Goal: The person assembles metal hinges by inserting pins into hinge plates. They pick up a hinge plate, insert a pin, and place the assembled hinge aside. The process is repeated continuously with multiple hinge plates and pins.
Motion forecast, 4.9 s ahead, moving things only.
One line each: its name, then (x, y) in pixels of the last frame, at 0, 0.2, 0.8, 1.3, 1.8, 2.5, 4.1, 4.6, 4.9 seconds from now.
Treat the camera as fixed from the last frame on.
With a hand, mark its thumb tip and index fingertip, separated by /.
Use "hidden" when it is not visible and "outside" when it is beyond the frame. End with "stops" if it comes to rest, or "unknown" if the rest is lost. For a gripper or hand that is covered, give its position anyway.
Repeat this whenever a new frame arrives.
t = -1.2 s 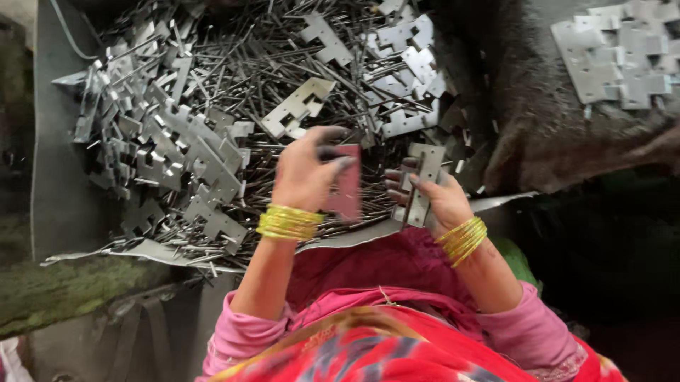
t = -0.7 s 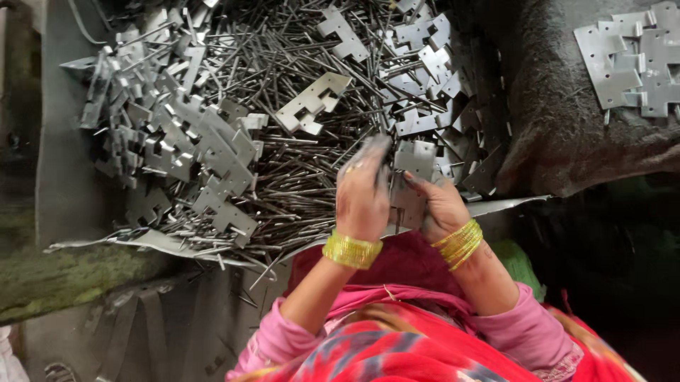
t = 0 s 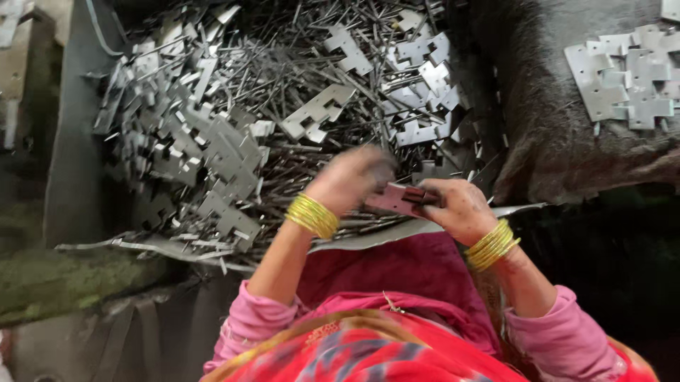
steel hinge plate with holes: (404, 198) (447, 148) (609, 29) (609, 29) (609, 29) hidden hidden hidden hidden
notched steel hinge plate: (399, 202) (441, 152) (604, 35) (604, 35) (604, 35) hidden hidden hidden hidden
shiny steel hinge plate: (312, 108) (330, 104) (388, 121) hidden hidden (426, 181) (615, 30) (615, 30) hidden
shiny notched hinge plate: (324, 119) (324, 119) (324, 119) (324, 119) (324, 119) (324, 119) (413, 99) (503, 110) (441, 120)
bright steel hinge plate: hidden hidden (434, 95) (423, 95) (508, 152) (439, 171) (610, 35) (610, 35) hidden
left hand: (380, 175)/(387, 165) (323, 129)/(313, 108) (368, 128)/(374, 121) (375, 168)/(373, 162) (426, 140)/(426, 125) (439, 146)/(438, 133) (395, 108)/(411, 95) (386, 155)/(387, 148) (398, 181)/(402, 175)
right hand: (420, 209)/(416, 192) (459, 167)/(458, 153) (486, 96)/(489, 99) (424, 110)/(430, 98) (511, 129)/(502, 127) (453, 150)/(423, 155) (499, 81)/(506, 98) (490, 115)/(496, 97) (449, 127)/(444, 123)

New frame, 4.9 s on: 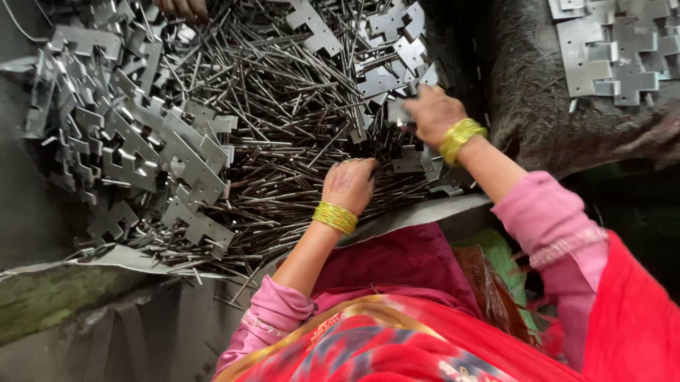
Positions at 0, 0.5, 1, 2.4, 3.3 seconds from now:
shiny notched hinge plate: (409, 106) (488, 61) (402, 171) outside outside
left hand: (371, 174)/(375, 166) (406, 166)/(408, 159) (382, 160)/(381, 151) (232, 163)/(211, 131) (300, 183)/(294, 175)
right hand: (419, 111)/(414, 107) (469, 74)/(464, 68) (403, 143)/(392, 151) (538, 14)/outside (330, 143)/(330, 136)

